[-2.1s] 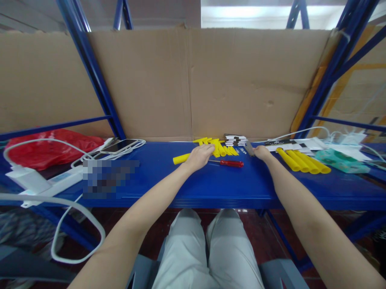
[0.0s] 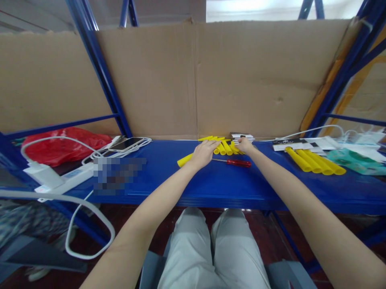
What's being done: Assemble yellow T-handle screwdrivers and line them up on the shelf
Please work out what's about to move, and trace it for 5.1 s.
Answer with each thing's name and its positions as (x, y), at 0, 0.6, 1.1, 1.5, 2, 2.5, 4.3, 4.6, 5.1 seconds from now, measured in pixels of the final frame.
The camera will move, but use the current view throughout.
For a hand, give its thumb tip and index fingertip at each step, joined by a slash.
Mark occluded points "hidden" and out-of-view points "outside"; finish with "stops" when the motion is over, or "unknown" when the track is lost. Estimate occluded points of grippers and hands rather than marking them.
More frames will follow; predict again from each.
yellow T-shaped handle: (192, 157) (193, 157) (197, 156) (225, 140) (199, 140) (202, 144) stops
yellow T-shaped handle: (297, 159) (297, 159) (297, 159) (297, 159) (297, 159) (297, 159) (295, 158) (291, 151) (232, 124)
black and white cardboard sleeve: (283, 145) (283, 145) (283, 145) (283, 145) (283, 145) (283, 145) (283, 145) (281, 141) (226, 115)
left hand: (212, 148)/(220, 143) (215, 150)/(223, 147) (215, 151)/(221, 145) (213, 149)/(216, 139) (199, 144)/(198, 142) (208, 150)/(205, 147) (200, 148)/(205, 148) (201, 147)/(206, 148) (199, 141)/(200, 136)
right hand: (235, 146)/(235, 142) (233, 142)/(233, 145) (222, 148)/(224, 150) (245, 132)/(249, 135) (242, 135)/(242, 135) (240, 137)/(240, 138) (285, 157)/(290, 155) (283, 153)/(289, 149) (231, 132)/(232, 124)

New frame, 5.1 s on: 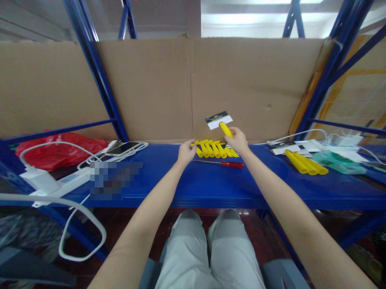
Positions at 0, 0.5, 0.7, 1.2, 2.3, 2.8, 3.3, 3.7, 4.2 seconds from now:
yellow T-shaped handle: (225, 129) (212, 147) (213, 147) (207, 144) (205, 147) (185, 147) (186, 148) (187, 149) (189, 150)
black and white cardboard sleeve: (219, 120) (203, 141) (204, 142) (208, 142) (204, 144) (204, 145) (219, 155) (212, 148) (210, 147)
left hand: (194, 145)/(195, 140) (197, 146)/(199, 145) (204, 150)/(207, 148) (209, 146)/(212, 142) (197, 143)/(202, 141) (193, 136)/(193, 139) (187, 140)/(186, 137) (190, 143)/(181, 136) (192, 144)/(190, 139)
right hand: (225, 136)/(226, 129) (213, 152)/(211, 145) (212, 152)/(214, 142) (208, 153)/(210, 139) (212, 142)/(217, 148) (213, 141)/(217, 148) (217, 141)/(219, 144) (219, 143)/(221, 142) (218, 145)/(218, 144)

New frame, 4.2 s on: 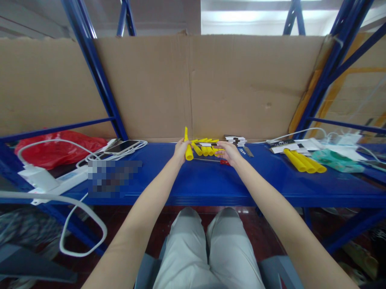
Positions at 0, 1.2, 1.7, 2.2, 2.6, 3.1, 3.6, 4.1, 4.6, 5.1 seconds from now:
yellow T-shaped handle: (188, 148) (191, 149) (193, 150) (192, 149) (191, 149) (189, 149) (188, 150) (187, 154) (187, 155) (188, 157)
red-handled screwdriver: (224, 162) (224, 162) (224, 162) (224, 162) (224, 162) (224, 161) (226, 157) (233, 148) stops
black and white cardboard sleeve: (209, 145) (236, 136) stops
left hand: (192, 142)/(190, 137) (194, 143)/(194, 138) (197, 143)/(197, 138) (196, 143)/(197, 138) (195, 144)/(195, 140) (193, 144)/(193, 140) (192, 146)/(192, 140) (193, 151)/(193, 148) (194, 152)/(194, 150) (195, 154)/(197, 147)
right hand: (217, 143)/(217, 142) (243, 135)/(244, 132) (238, 136)/(244, 132) (243, 137)/(240, 134) (240, 143)/(239, 142) (224, 168)/(220, 161) (228, 160)/(225, 159) (236, 150)/(232, 149) stops

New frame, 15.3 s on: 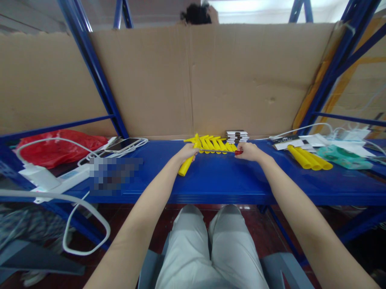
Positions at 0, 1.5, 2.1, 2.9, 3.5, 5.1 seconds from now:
red-handled screwdriver: (237, 153) (236, 156) (235, 159) (232, 160) (236, 160) (236, 160)
left hand: (198, 153)/(198, 151) (198, 153)/(201, 150) (198, 153)/(201, 150) (198, 153)/(200, 150) (199, 149)/(201, 147) (205, 151)/(205, 147)
right hand: (236, 156)/(239, 153) (233, 161)/(236, 157) (232, 162)/(234, 160) (226, 155)/(227, 154) (198, 152)/(197, 149) (245, 148)/(245, 147)

